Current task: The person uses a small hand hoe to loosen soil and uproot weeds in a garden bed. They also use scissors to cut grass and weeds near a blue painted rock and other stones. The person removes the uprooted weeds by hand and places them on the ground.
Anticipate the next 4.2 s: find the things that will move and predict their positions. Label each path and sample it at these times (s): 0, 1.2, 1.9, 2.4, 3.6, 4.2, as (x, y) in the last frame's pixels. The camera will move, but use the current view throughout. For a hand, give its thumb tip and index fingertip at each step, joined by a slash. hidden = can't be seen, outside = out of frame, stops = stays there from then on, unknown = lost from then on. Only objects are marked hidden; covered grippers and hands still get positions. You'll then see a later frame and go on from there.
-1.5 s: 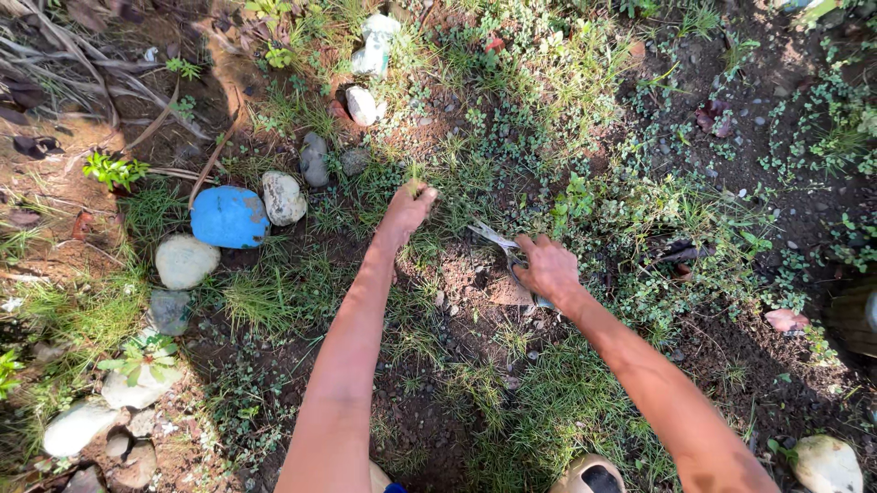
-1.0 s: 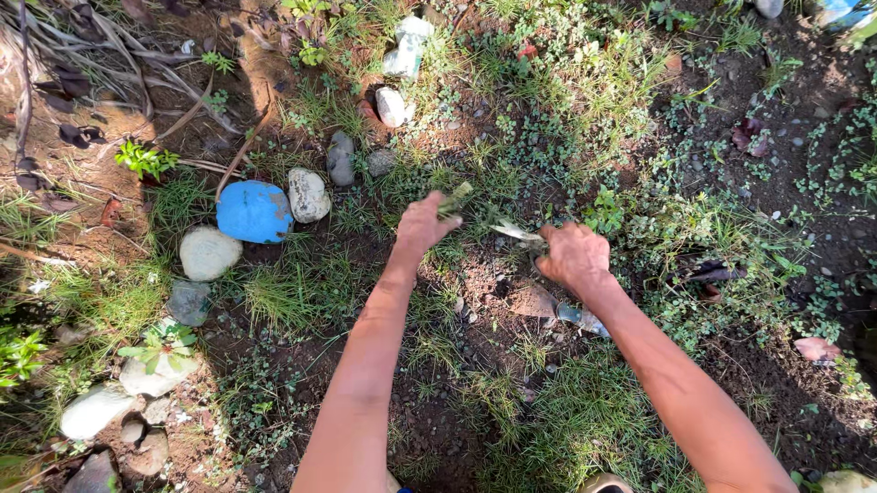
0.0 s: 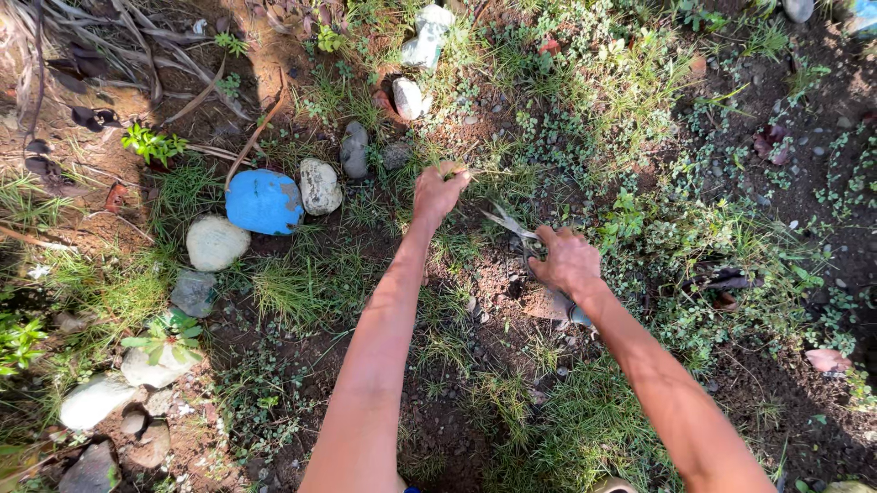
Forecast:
metal scissors: (519, 231) (551, 243) (534, 273) (535, 260) (524, 260) (524, 260)
small flat-bladed hand hoe with teal handle: (562, 310) (562, 310) (562, 310) (562, 310) (526, 300) (496, 303)
left hand: (465, 178)/(453, 167) (451, 234)/(453, 227) (445, 274)/(454, 267) (453, 259)/(460, 251) (440, 268)/(440, 255) (434, 260)/(431, 251)
right hand: (531, 261)/(540, 241) (557, 269)/(556, 253) (557, 285)/(544, 264) (576, 277)/(554, 253) (540, 319)/(537, 304) (500, 313)/(501, 294)

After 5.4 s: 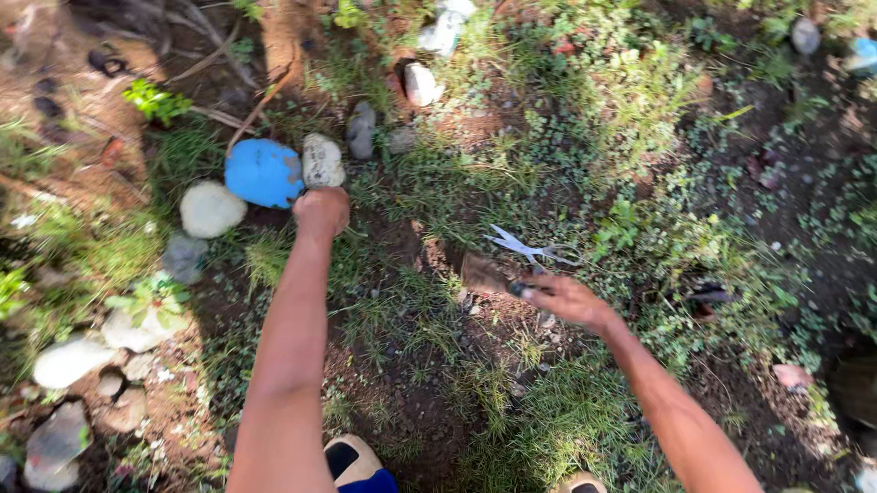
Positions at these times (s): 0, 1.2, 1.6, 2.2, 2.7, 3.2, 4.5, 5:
metal scissors: (530, 251) (605, 161) (536, 136) (568, 201) (544, 221) (574, 202) (551, 231) (539, 230)
left hand: (341, 209)/(340, 206) (503, 191)/(495, 151) (496, 172)/(495, 177) (494, 178)/(485, 178) (470, 172)/(462, 168) (427, 144)/(418, 143) (455, 245)/(462, 227) (446, 231)/(448, 224)
right hand: (526, 290)/(526, 280) (606, 197)/(617, 159) (527, 168)/(553, 151) (554, 229)/(574, 215) (543, 252)/(562, 218) (559, 229)/(587, 206) (552, 263)/(567, 239) (550, 260)/(554, 237)

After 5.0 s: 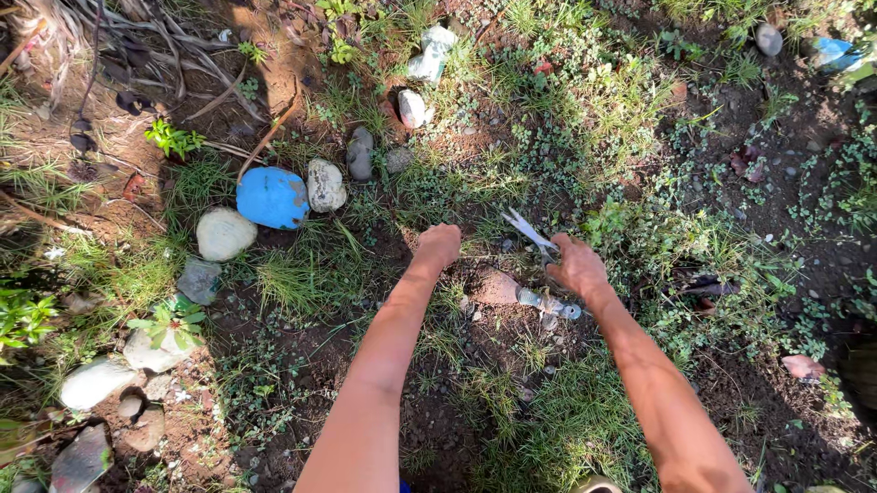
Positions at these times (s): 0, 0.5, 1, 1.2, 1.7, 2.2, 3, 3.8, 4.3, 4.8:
metal scissors: (539, 240) (552, 219) (569, 236) (598, 234) (685, 209) (587, 221) (614, 256) (616, 239) (610, 261) (610, 261)
small flat-bladed hand hoe with teal handle: (521, 296) (521, 296) (521, 296) (521, 296) (521, 296) (521, 296) (521, 296) (521, 296) (523, 296) (561, 259)
bunch of leafy weeds with a long stem: hidden (604, 221) (604, 217) (632, 223) (703, 222) (626, 214) (651, 231) (637, 237) stops
left hand: (449, 248)/(451, 241) (474, 208)/(465, 213) (488, 164)/(479, 164) (488, 161)/(478, 163) (519, 236)/(513, 233) (535, 257)/(558, 248) (537, 243)/(540, 241) (554, 228)/(544, 219) (484, 266)/(493, 239) (475, 245)/(470, 236)
right hand: (553, 269)/(555, 247) (553, 256)/(564, 233) (579, 271)/(586, 235) (606, 270)/(614, 238) (655, 236)/(672, 224) (582, 252)/(587, 229) (609, 293)/(611, 261) (621, 268)/(621, 270) (545, 314)/(548, 297) (568, 281)/(576, 265)

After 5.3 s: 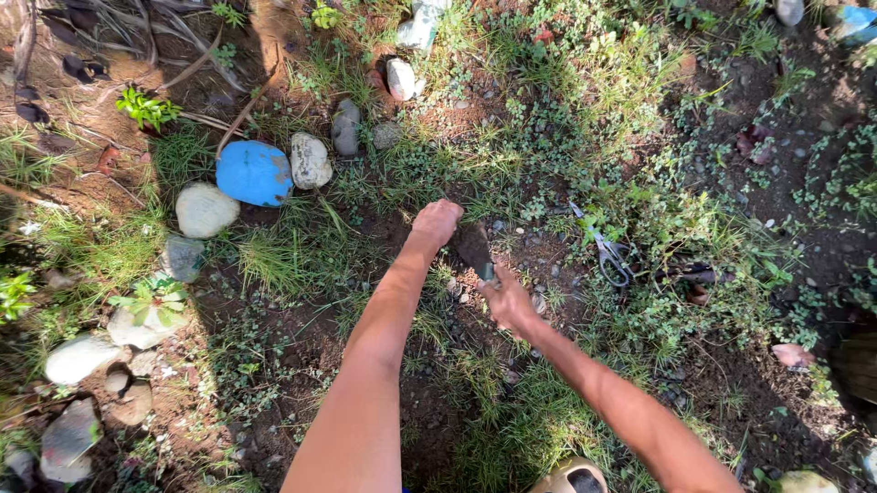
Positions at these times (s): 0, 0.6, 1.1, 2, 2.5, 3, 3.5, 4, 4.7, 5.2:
small flat-bladed hand hoe with teal handle: (482, 266) (472, 260) (475, 257) (497, 248) (455, 264) (463, 260) (447, 253) (462, 217) (437, 258) (417, 230)
left hand: (451, 224)/(455, 221) (444, 227)/(448, 213) (442, 221)/(444, 213) (432, 220)/(430, 203) (435, 224)/(437, 208) (433, 223)/(434, 211) (424, 225)/(423, 214) (391, 175)/(394, 168) (398, 233)/(401, 227) (418, 261)/(406, 249)
right hand: (484, 289)/(488, 273) (484, 285)/(485, 267) (483, 272)/(487, 263) (500, 267)/(504, 259) (459, 276)/(462, 269) (463, 272)/(464, 268) (457, 270)/(460, 262) (471, 245)/(478, 222) (447, 275)/(446, 268) (433, 237)/(422, 226)

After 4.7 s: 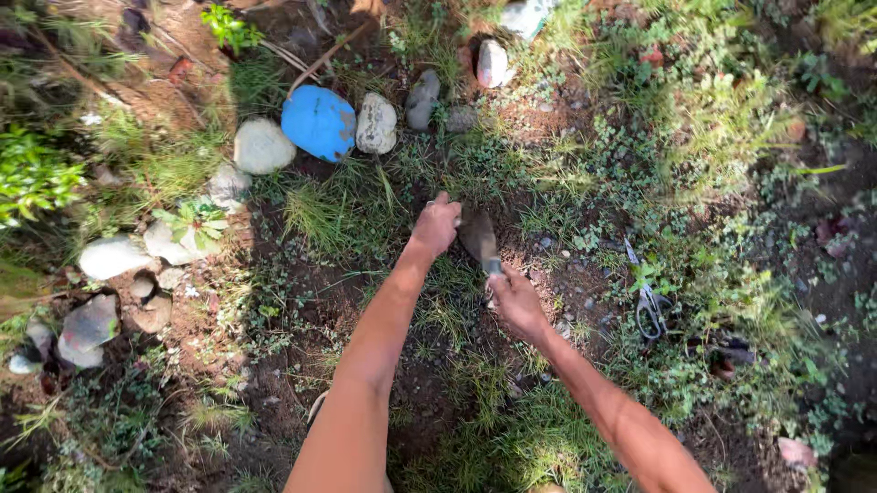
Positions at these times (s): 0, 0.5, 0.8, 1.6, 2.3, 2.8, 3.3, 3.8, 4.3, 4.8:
small flat-bladed hand hoe with teal handle: (488, 260) (476, 226) (488, 231) (522, 244) (538, 336) (527, 333) (497, 324) (527, 287) (522, 321) (494, 339)
left hand: (453, 220)/(457, 214) (464, 254)/(455, 238) (467, 257)/(459, 249) (484, 294)/(475, 272) (479, 294)/(478, 273) (470, 288)/(462, 277) (461, 280)/(461, 272) (466, 238)/(466, 231) (460, 288)/(450, 252) (437, 282)/(444, 264)
right hand: (494, 280)/(493, 271) (489, 237)/(482, 222) (468, 230)/(473, 220) (528, 258)/(529, 240) (545, 357)/(544, 329) (526, 350)/(525, 341) (501, 342)/(502, 322) (531, 319)/(542, 286) (528, 345)/(531, 323) (495, 349)/(492, 338)

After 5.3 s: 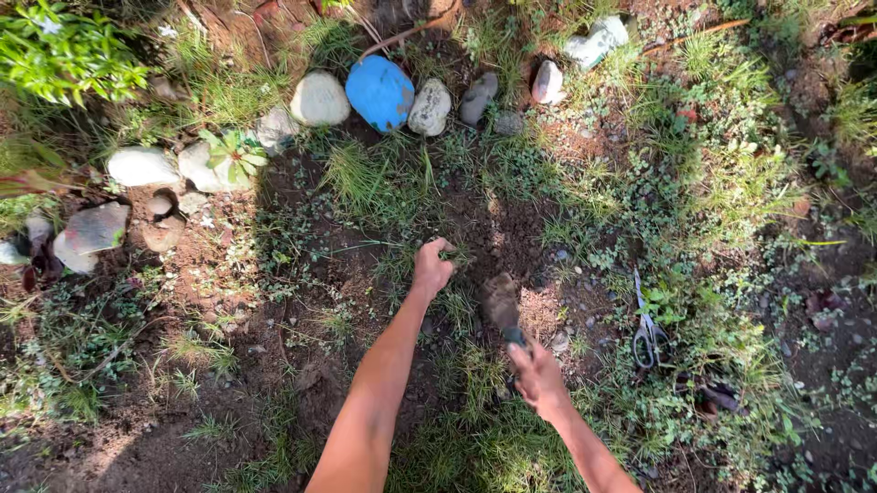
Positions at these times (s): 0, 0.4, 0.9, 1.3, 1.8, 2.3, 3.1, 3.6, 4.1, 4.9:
small flat-bladed hand hoe with teal handle: (510, 326) (499, 306) (503, 287) (497, 274) (516, 272) (484, 294) (501, 294) (485, 296) (481, 271) (498, 272)
grass clump with soil on its roots: (451, 253) (447, 257) (439, 248) (367, 247) hidden hidden hidden hidden hidden hidden
left hand: (451, 263)/(450, 251) (455, 262)/(450, 252) (444, 252)/(437, 246) (371, 249)/(363, 243) (446, 265)/(442, 254) (459, 268)/(462, 263) (441, 245)/(445, 237) (444, 238)/(450, 234) (415, 228)/(420, 226) (467, 230)/(470, 224)
right hand: (503, 332)/(511, 314) (496, 315)/(497, 300) (504, 303)/(508, 287) (501, 293)/(500, 279) (513, 296)/(524, 278) (488, 312)/(487, 311) (504, 314)/(508, 301) (486, 313)/(483, 312) (480, 293)/(483, 279) (498, 291)/(501, 282)

